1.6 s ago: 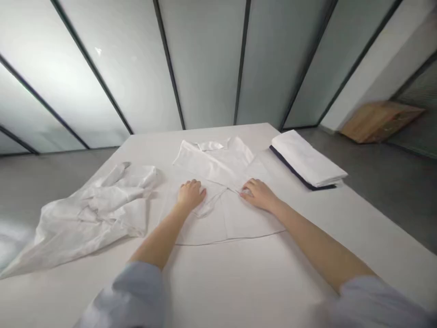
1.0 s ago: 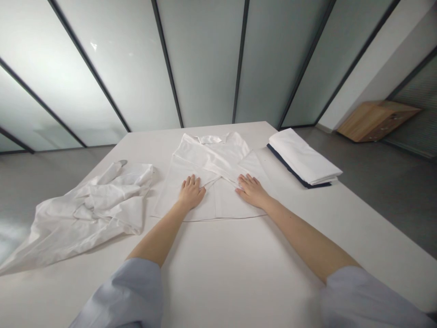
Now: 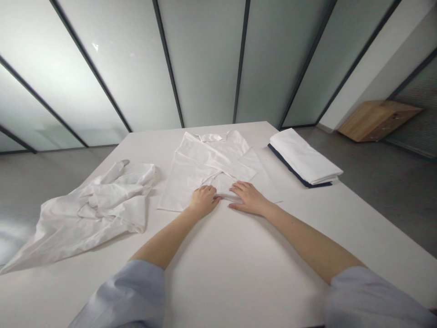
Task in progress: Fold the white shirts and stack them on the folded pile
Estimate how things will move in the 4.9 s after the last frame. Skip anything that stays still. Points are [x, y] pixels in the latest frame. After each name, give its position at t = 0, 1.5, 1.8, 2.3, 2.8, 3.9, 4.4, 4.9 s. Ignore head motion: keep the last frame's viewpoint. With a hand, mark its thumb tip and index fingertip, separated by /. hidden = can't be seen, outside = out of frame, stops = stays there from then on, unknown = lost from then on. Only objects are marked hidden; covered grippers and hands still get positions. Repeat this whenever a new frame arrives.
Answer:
white shirt: [216, 170] [225, 187] [219, 177] [219, 184] [216, 183] [220, 175] [220, 174] [213, 176]
left hand: [218, 198]/[215, 194] [150, 166]/[154, 167] [169, 152]/[167, 145] [207, 178]/[197, 170] [224, 195]/[214, 183] [192, 185]/[185, 176] [194, 187]/[195, 179] [201, 189]/[200, 185]
right hand: [230, 204]/[229, 190] [307, 159]/[306, 155] [261, 140]/[262, 137] [232, 177]/[236, 169] [234, 177]/[238, 169] [249, 182]/[252, 174] [233, 204]/[227, 187] [252, 180]/[248, 174]

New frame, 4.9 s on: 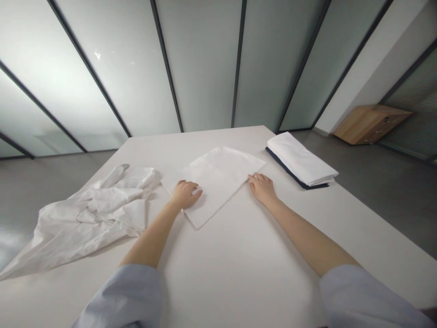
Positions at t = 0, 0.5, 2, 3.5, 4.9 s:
white shirt: [213, 179] [215, 184] [222, 192] [219, 195] [218, 174]
left hand: [200, 193]/[199, 188] [205, 198]/[202, 186] [199, 178]/[196, 172] [193, 174]/[190, 175] [194, 191]/[194, 183]
right hand: [251, 183]/[247, 177] [234, 194]/[231, 185] [248, 179]/[248, 177] [254, 169]/[252, 168] [248, 191]/[242, 184]

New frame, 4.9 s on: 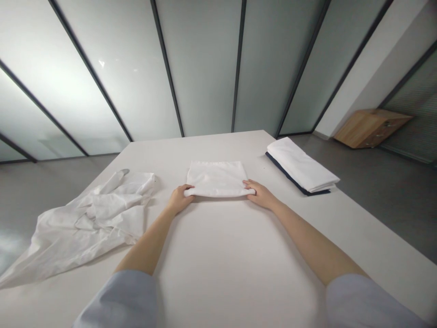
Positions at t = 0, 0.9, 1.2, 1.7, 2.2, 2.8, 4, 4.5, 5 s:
white shirt: [218, 179] [220, 182] [219, 185] [219, 185] [218, 188] [220, 190] [219, 185] [222, 187] [235, 190]
left hand: [193, 196]/[194, 189] [193, 197]/[194, 193] [193, 201]/[198, 193] [193, 188]/[191, 190] [188, 187]/[189, 192] [195, 192]/[198, 181] [187, 193]/[184, 180] stops
right hand: [248, 197]/[242, 190] [246, 194]/[246, 191] [247, 199]/[243, 191] [247, 186]/[248, 188] [246, 185]/[252, 190] [244, 189]/[239, 181] [245, 193]/[241, 181] [246, 194]/[244, 182] [258, 193]/[254, 191]

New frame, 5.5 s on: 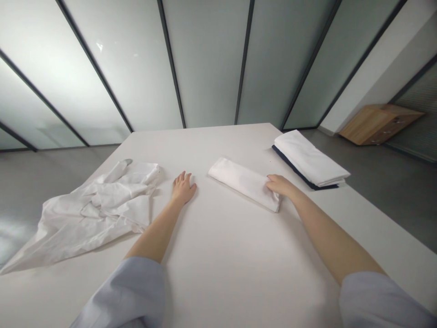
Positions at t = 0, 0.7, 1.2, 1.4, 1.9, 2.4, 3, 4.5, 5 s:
white shirt: [244, 183] [244, 182] [246, 183] [261, 179] [317, 150] [307, 152] [315, 152] stops
left hand: [194, 184]/[191, 175] [194, 184]/[190, 175] [194, 184]/[190, 174] [194, 184]/[190, 175] [194, 183]/[190, 176] [193, 183]/[189, 176] [196, 185]/[192, 174] [196, 185]/[194, 178] [157, 178]/[145, 167]
right hand: [269, 185]/[265, 186] [248, 180]/[247, 175] [251, 180]/[252, 179] [267, 174]/[270, 174] [326, 136]/[329, 140] [309, 148]/[317, 147] [243, 177]/[242, 168] [241, 181]/[239, 176] [241, 181]/[238, 176]

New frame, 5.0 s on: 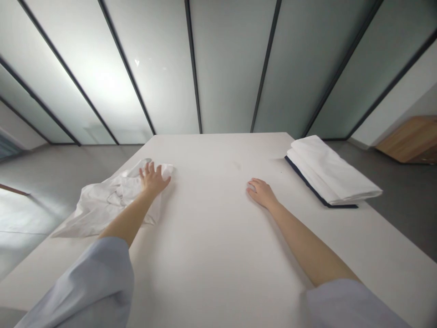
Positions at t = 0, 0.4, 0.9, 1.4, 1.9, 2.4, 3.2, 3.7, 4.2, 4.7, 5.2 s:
white button-up shirt: [115, 200] [135, 193] [212, 179] [210, 174] [210, 173] [209, 176] [210, 176] [212, 180] [214, 184] [233, 196] [230, 197]
left hand: [170, 177]/[161, 167] [179, 180]/[167, 178] [244, 194]/[241, 180] [213, 188]/[209, 172] [208, 184]/[204, 177] [207, 180]/[206, 179] [202, 179]/[199, 175] [212, 184]/[203, 179] [226, 180]/[212, 177] [229, 193]/[223, 178] [229, 188]/[230, 188]
right hand: [248, 189]/[246, 184] [248, 188]/[246, 184] [244, 189]/[243, 181] [245, 187]/[248, 181] [249, 182]/[252, 183] [247, 190]/[248, 180] [252, 183]/[257, 184] [249, 190]/[252, 191] [224, 208]/[220, 209] [245, 188]/[249, 179] [237, 190]/[233, 184]

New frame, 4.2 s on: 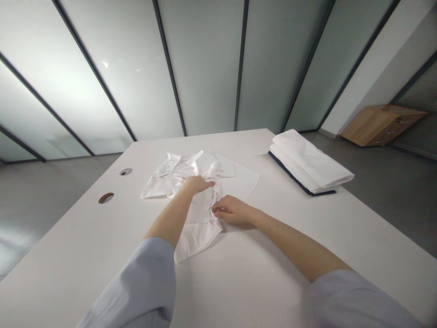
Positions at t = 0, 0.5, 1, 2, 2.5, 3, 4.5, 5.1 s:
white button-up shirt: [201, 190] [221, 199] [219, 200] [212, 207] [219, 210] [219, 218] [218, 228] [218, 227]
left hand: [214, 182]/[200, 181] [219, 195]/[212, 181] [218, 190]/[220, 190] [192, 183]/[187, 184] [196, 186]/[188, 179] [197, 190]/[188, 180] [196, 185]/[191, 186] [198, 189]/[194, 181]
right hand: [216, 213]/[212, 214] [234, 188]/[238, 179] [227, 191]/[222, 186] [231, 183]/[231, 189] [256, 173]/[254, 169] [250, 205]/[251, 192] [239, 192]/[246, 191] [228, 193]/[227, 186]

